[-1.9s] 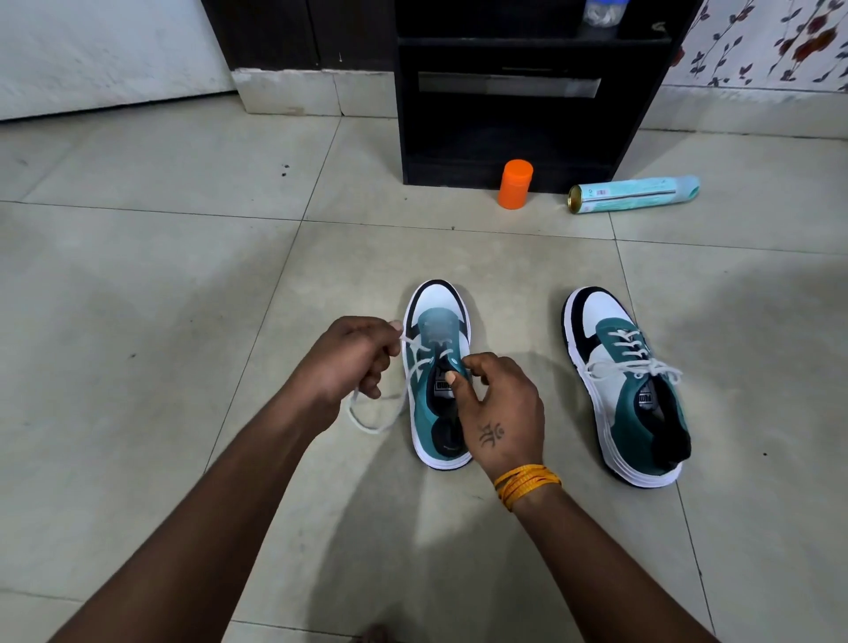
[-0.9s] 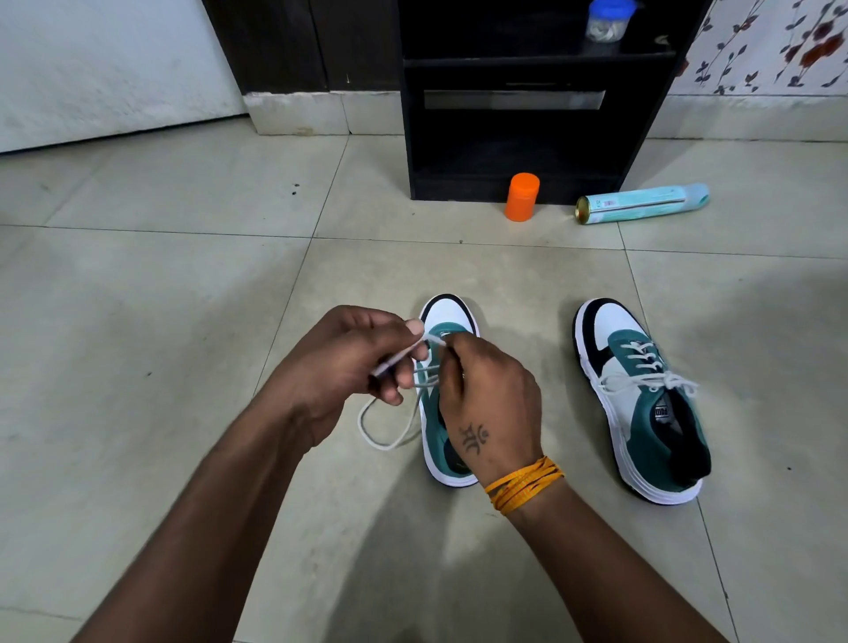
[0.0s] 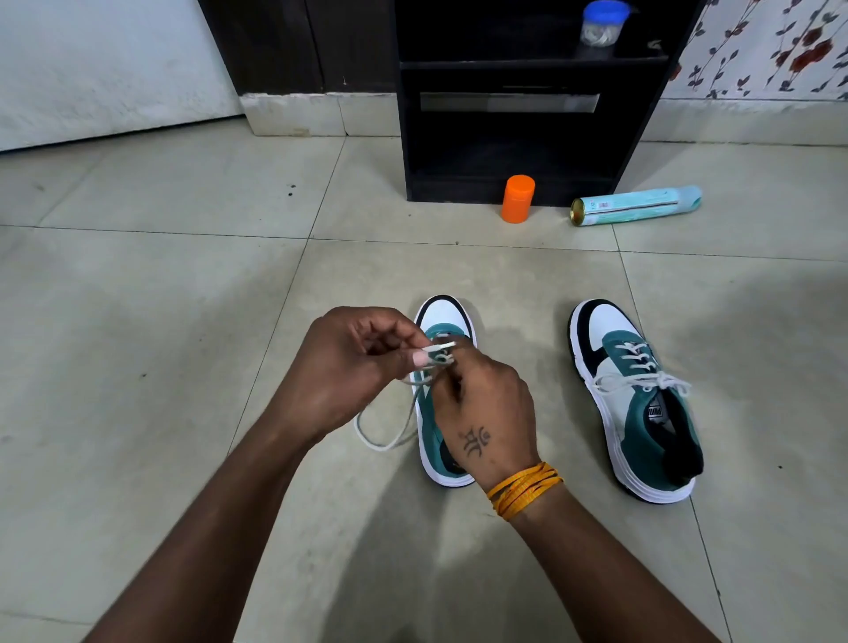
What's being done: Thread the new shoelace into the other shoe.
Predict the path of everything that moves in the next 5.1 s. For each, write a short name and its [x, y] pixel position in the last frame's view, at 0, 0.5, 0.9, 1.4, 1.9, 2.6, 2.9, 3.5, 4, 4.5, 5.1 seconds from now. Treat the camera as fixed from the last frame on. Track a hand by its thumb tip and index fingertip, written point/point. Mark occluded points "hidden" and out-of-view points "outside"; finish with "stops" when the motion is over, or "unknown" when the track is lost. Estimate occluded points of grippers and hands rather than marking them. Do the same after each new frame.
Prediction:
teal, white and black sneaker: [429, 395] [429, 395] [429, 395] [458, 396] [459, 393] [453, 395] [451, 394] stops
white shoelace: [432, 358] [431, 370] [444, 366] [456, 377] [459, 385] [441, 387] [432, 376] [440, 378] [443, 371] stops
left hand: [422, 360]/[423, 354] [418, 366]/[426, 369] [430, 374]/[435, 378] [444, 393]/[440, 392] [443, 385]/[443, 382] [439, 396]/[438, 371] [422, 410]/[406, 429] [428, 407]/[417, 425] [433, 403]/[419, 422] [421, 382]/[424, 375] [408, 359]/[414, 365]
right hand: [443, 366]/[436, 349] [441, 364]/[434, 364] [481, 386]/[480, 373] [467, 393]/[465, 382] [463, 394]/[459, 384] [482, 381]/[476, 386] [513, 390]/[511, 381] [481, 392]/[479, 375] [477, 378]/[476, 368] [477, 376]/[477, 376] [484, 371]/[480, 364]

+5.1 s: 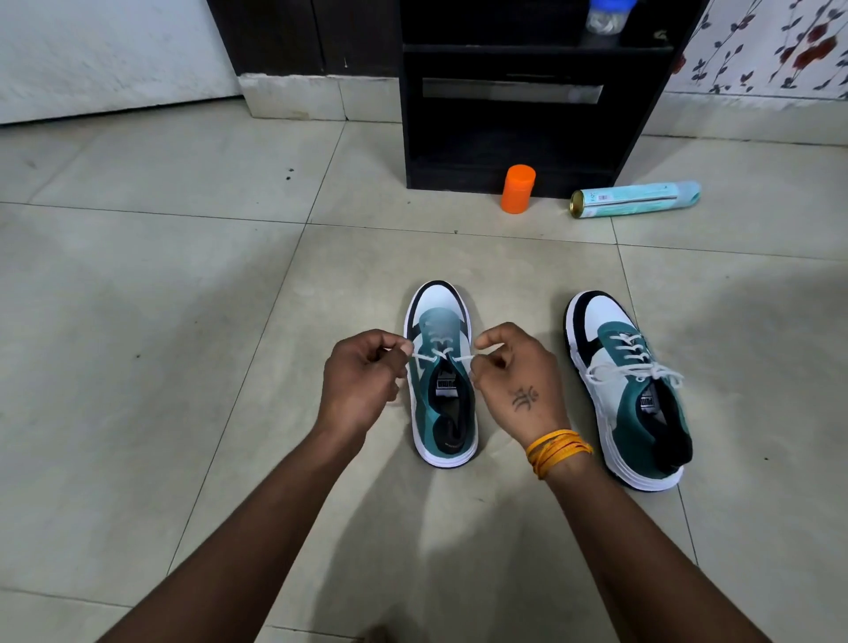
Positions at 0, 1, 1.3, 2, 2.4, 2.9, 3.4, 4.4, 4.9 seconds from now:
white shoelace: [440, 354] [441, 335] [437, 319] [448, 318] [446, 328] [445, 329] [440, 331] [441, 352] [440, 357]
left hand: [404, 344]/[410, 350] [390, 302]/[396, 314] [418, 287]/[427, 285] [427, 321]/[449, 317] [448, 334]/[440, 329] [432, 325]/[434, 332] [422, 331]/[426, 340] [420, 355]/[423, 356] [428, 359]/[430, 359]
right hand: [480, 357]/[476, 351] [494, 285]/[499, 298] [458, 313]/[447, 302] [448, 311]/[451, 328] [458, 312]/[466, 308] [463, 336]/[461, 326] [446, 342]/[450, 344] [469, 355]/[470, 359] [465, 363]/[462, 363]

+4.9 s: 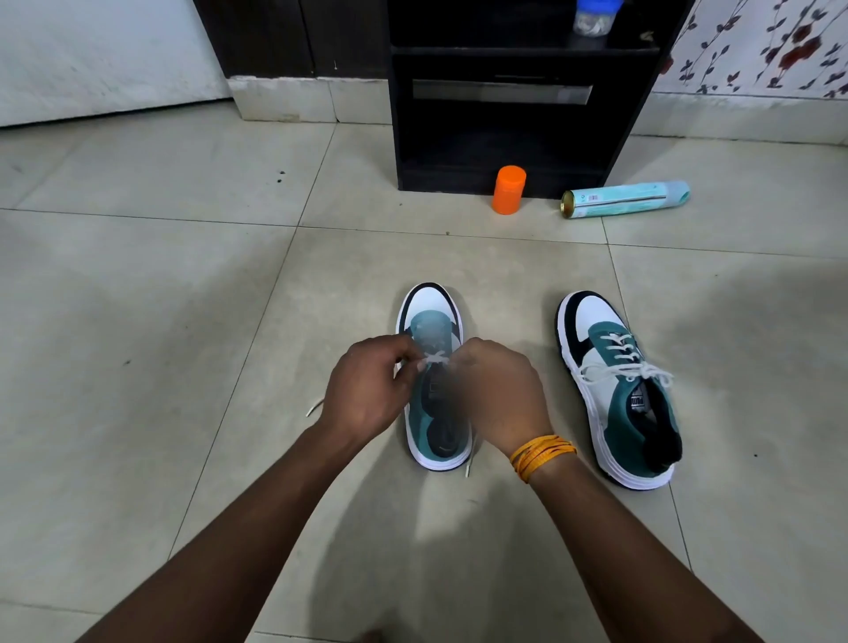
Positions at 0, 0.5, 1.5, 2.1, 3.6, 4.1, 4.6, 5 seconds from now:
white shoelace: [432, 359] [430, 358] [434, 327] [435, 285] [427, 346] [430, 358] stops
left hand: [420, 361]/[422, 362] [409, 361]/[409, 366] [420, 259]/[428, 282] [403, 245]/[424, 239] [412, 225]/[412, 223] [378, 370]/[385, 375] [412, 351]/[404, 373] [387, 343]/[394, 330]
right hand: [457, 365]/[453, 365] [460, 360]/[465, 369] [432, 270]/[445, 281] [457, 259]/[439, 233] [463, 225]/[458, 226] [478, 345]/[465, 330] [465, 363]/[465, 397] [476, 354]/[478, 346]

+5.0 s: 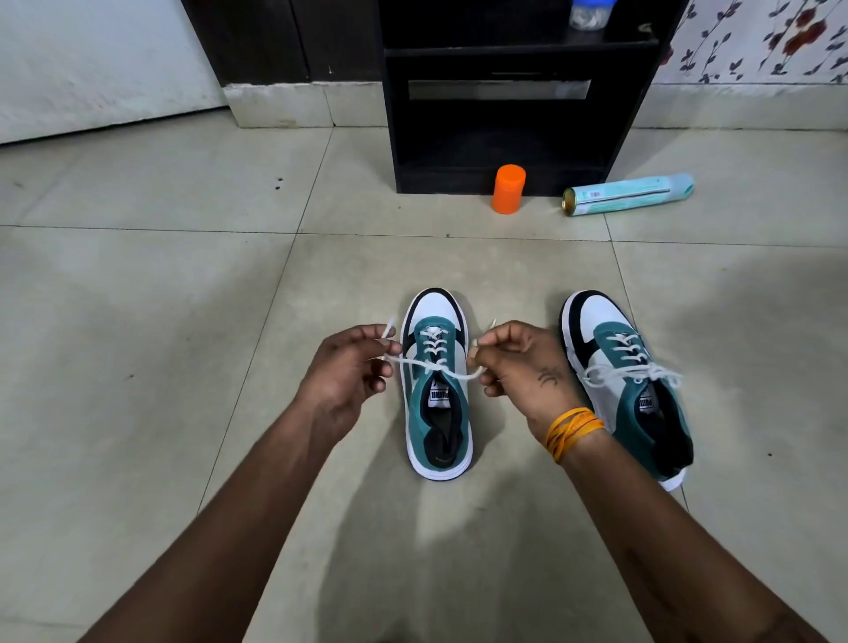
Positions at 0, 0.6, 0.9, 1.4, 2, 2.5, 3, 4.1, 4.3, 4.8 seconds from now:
left hand: [388, 351]/[395, 338] [364, 360]/[362, 373] [366, 366]/[351, 379] [429, 357]/[429, 364] [438, 371]/[420, 380] [420, 369]/[424, 369] [428, 378]/[431, 373] [399, 353]/[402, 350] [417, 366]/[419, 365] [426, 394]/[411, 398]
right hand: [479, 360]/[480, 352] [470, 354]/[473, 348] [473, 347]/[465, 339] [446, 370]/[433, 370] [442, 342]/[441, 347] [447, 370]/[440, 346] [441, 364]/[440, 360] [477, 361]/[465, 352] [463, 378]/[458, 375] [631, 375]/[631, 376]

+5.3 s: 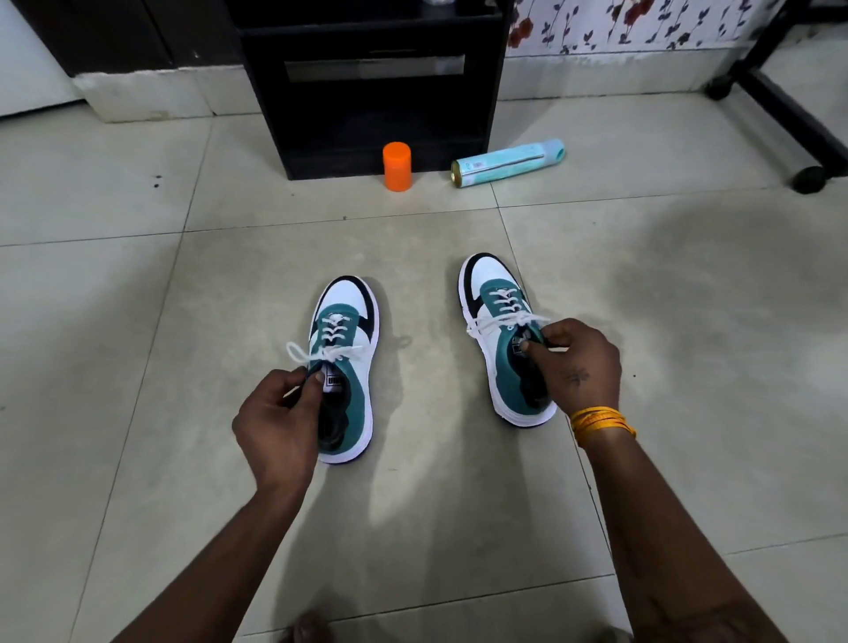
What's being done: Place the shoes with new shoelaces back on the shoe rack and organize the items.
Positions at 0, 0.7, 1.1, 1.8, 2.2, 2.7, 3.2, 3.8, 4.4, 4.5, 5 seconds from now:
teal, white and black sneaker: [341, 369] [274, 225] outside hidden outside outside outside outside stops
teal, white and black sneaker: [506, 339] [386, 187] outside hidden outside outside outside outside stops
white shoelace: [327, 351] [252, 204] outside hidden outside outside outside stops
left hand: [317, 373]/[316, 378] [230, 234]/[238, 234] outside unknown
right hand: [527, 342]/[538, 337] [436, 218]/[436, 222] outside unknown

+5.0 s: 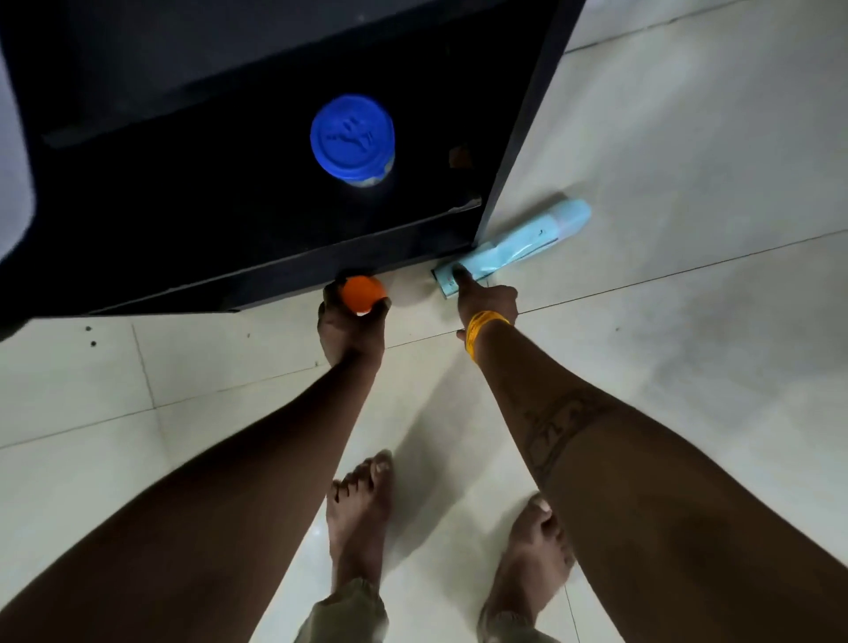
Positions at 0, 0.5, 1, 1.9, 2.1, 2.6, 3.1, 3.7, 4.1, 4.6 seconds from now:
small orange container: [360, 293] [384, 295] [632, 235] hidden hidden hidden hidden hidden hidden hidden
light blue spray can: [513, 247] [515, 253] outside hidden hidden hidden hidden hidden hidden hidden
left hand: [386, 300]/[347, 282] [408, 308]/[377, 288] [781, 335]/[706, 191] unknown
right hand: [454, 261]/[483, 291] [469, 273]/[497, 297] outside/[793, 466] unknown

